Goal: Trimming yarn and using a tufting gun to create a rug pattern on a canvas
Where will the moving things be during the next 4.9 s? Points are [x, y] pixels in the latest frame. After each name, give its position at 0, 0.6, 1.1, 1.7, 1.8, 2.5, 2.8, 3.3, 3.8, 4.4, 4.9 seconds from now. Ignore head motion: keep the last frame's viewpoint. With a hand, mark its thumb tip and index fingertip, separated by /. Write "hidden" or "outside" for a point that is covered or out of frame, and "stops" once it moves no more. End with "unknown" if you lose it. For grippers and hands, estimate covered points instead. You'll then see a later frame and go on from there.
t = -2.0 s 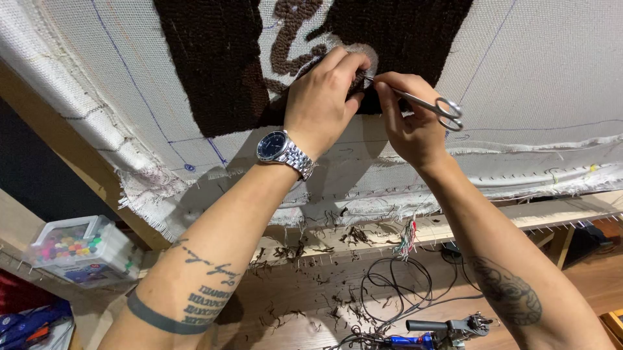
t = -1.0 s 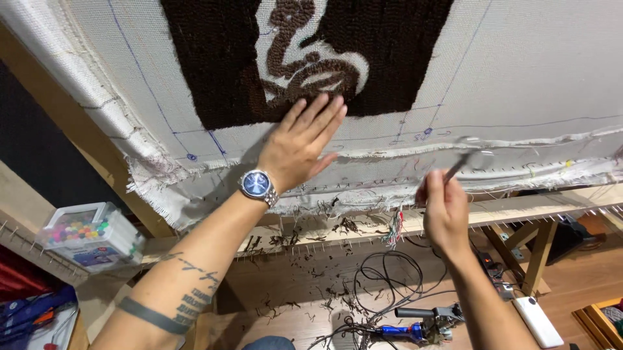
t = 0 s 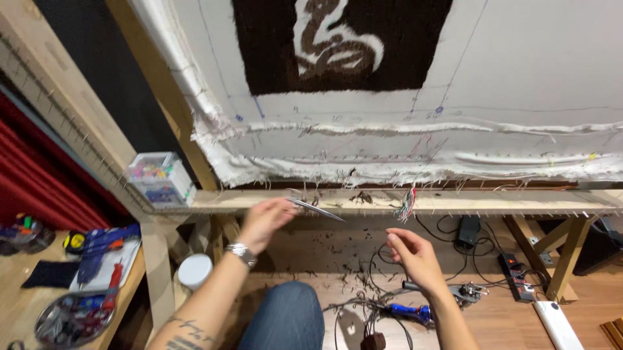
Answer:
metal scissors: [311, 208] [239, 202] stops
silver and blue tufting gun: [450, 303] [450, 303] [450, 303] [450, 303] [448, 306] [430, 304] [426, 283] [407, 243] [374, 271] [348, 282] [322, 255]
small brown yarn ball: [373, 342] [373, 342] [373, 342] [373, 342] [373, 342] [373, 342] [373, 342] [373, 342] [373, 342] [388, 333] [406, 323]
left hand: [288, 205]/[292, 202] [222, 201]/[221, 202] [239, 206]/[226, 192] [431, 300]/[430, 277] [437, 305]/[434, 283] [412, 278]/[398, 280] [374, 260]/[368, 264] [358, 240]/[346, 240] [331, 240]/[333, 247] [311, 266]/[312, 262] [298, 229]/[308, 223]
right hand: [391, 240]/[385, 232] [379, 249]/[381, 242] [400, 246]/[402, 240] [500, 252]/[499, 251] [509, 256]/[508, 255] [541, 281]/[543, 282] [518, 307]/[503, 297] [407, 272]/[415, 274] [406, 296]/[387, 274] [451, 344]/[455, 346] [600, 269]/[574, 285]

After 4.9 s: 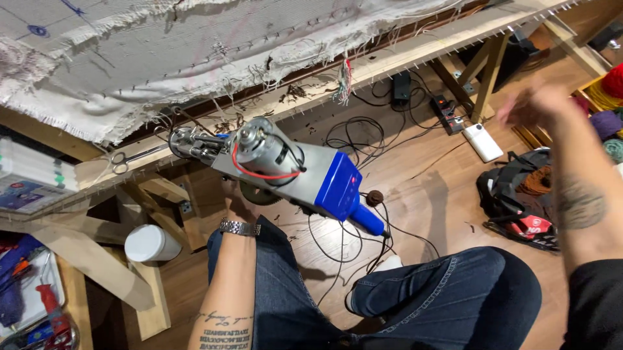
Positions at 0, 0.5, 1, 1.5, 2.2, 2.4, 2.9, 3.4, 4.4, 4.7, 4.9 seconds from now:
silver and blue tufting gun: [273, 170] [310, 178] [352, 140] [388, 99] [423, 99] [436, 97] [434, 90] [434, 84] outside outside outside
small brown yarn ball: [374, 198] [417, 183] [471, 165] stops
left hand: [232, 158]/[241, 146] [285, 154]/[287, 146] [303, 137]/[303, 151] [319, 124]/[317, 128] [344, 116]/[336, 111] [353, 117]/[352, 115] [347, 129]/[347, 131] [327, 136]/[343, 120] outside outside outside

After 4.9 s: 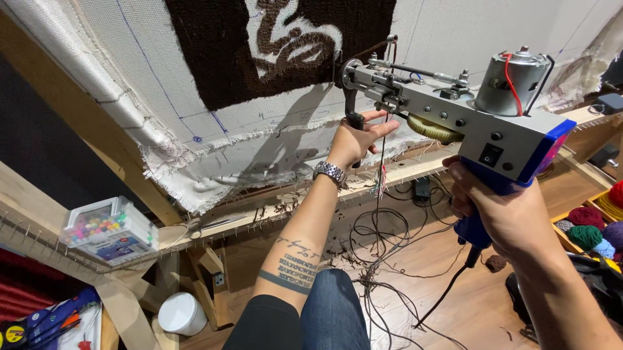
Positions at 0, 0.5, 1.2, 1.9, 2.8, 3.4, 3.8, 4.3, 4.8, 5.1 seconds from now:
silver and blue tufting gun: [452, 115] [440, 110] [430, 119] [399, 115] [407, 111] [402, 108] [403, 107] [406, 105] [408, 100] [409, 99]
left hand: [397, 123]/[387, 112] [391, 120]/[379, 108] [384, 124]/[376, 112] [365, 114]/[359, 104] [360, 117]/[353, 106] [358, 110]/[351, 100] [359, 108]/[352, 98] [362, 108]/[352, 99] [358, 103]/[352, 95] [361, 100]/[355, 92]
right hand: [454, 171]/[463, 166] [439, 163]/[454, 171] [425, 171]/[440, 179] [399, 162]/[410, 167] [388, 155]/[394, 164] [391, 154]/[392, 161] [389, 153]/[390, 161] [392, 153]/[396, 159] [394, 148]/[396, 159] [398, 145]/[399, 155]

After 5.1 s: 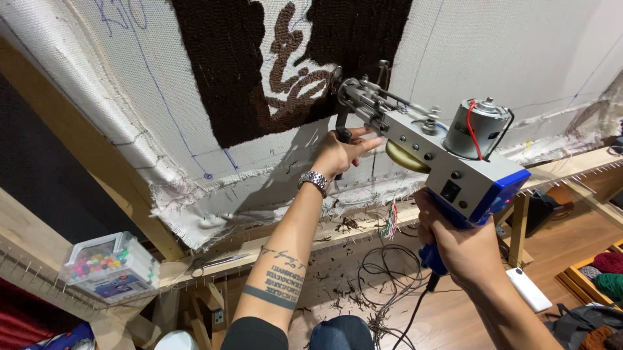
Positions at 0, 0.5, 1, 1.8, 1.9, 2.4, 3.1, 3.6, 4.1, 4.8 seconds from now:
silver and blue tufting gun: [428, 148] [432, 144] [437, 134] [502, 137] [517, 140] [589, 147] [508, 164] [486, 158] [475, 158] [431, 155]
left hand: [376, 144]/[369, 134] [372, 142]/[364, 132] [381, 130]/[372, 121] [414, 153]/[421, 136] [423, 155]/[431, 142] [455, 154]/[453, 155] [423, 184]/[418, 184] [411, 180]/[407, 181] [410, 172]/[408, 169] [386, 153]/[379, 147]
right hand: [419, 200]/[421, 211] [419, 197]/[423, 212] [424, 191]/[425, 186] [503, 210]/[500, 201] [520, 216]/[522, 212] [591, 231]/[557, 208] [524, 236]/[503, 217] [499, 225]/[489, 214] [483, 222]/[470, 206] [426, 213]/[438, 233]

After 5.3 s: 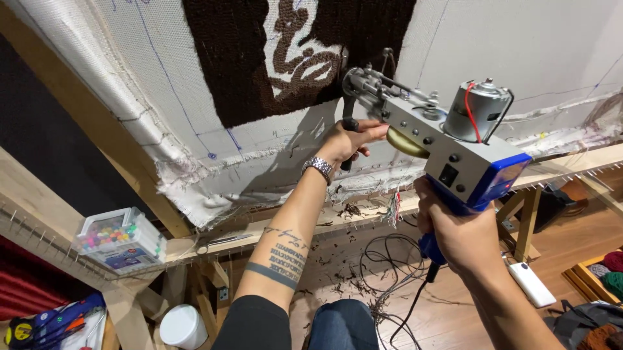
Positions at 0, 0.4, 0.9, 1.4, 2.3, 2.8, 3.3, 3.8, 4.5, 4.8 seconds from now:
silver and blue tufting gun: [432, 134] [460, 140] [519, 152] [557, 157] [528, 164] [495, 152] [480, 147] [461, 142] [416, 153] [416, 144]
left hand: [385, 131]/[381, 126] [399, 145]/[401, 134] [428, 154]/[430, 153] [386, 120]/[373, 107] [373, 128]/[362, 135] [420, 147]/[423, 152] [407, 157]/[400, 166] [411, 149]/[407, 151] [377, 140]/[371, 136] [378, 135]/[370, 129]
right hand: [418, 194]/[423, 204] [455, 206]/[452, 190] [520, 225]/[501, 205] [544, 223]/[525, 207] [525, 231]/[514, 216] [497, 218]/[485, 201] [482, 210]/[473, 193] [458, 204]/[455, 188] [397, 212]/[403, 214] [399, 208]/[406, 195]

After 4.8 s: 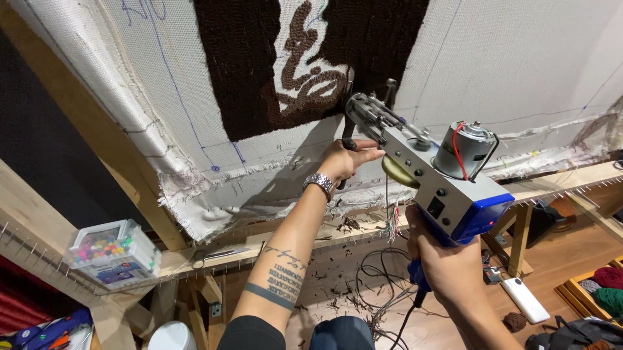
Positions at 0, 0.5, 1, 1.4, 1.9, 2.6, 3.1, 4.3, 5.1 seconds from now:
silver and blue tufting gun: [424, 161] [430, 152] [432, 151] [437, 146] [437, 140] [441, 135] [489, 141] [566, 199] [601, 188]
left hand: [385, 151]/[376, 145] [385, 141]/[373, 138] [388, 140]/[375, 137] [386, 137]/[374, 131] [390, 131]/[378, 127] [392, 124]/[381, 118] [417, 142]/[421, 138] [457, 181]/[455, 187] [479, 156]/[472, 161]
right hand: [410, 226]/[416, 213] [418, 215]/[416, 202] [417, 212]/[419, 202] [418, 200]/[424, 200] [419, 193]/[426, 201] [425, 184]/[436, 194] [481, 211]/[480, 203] [567, 273]/[546, 248] [594, 275]/[561, 240]

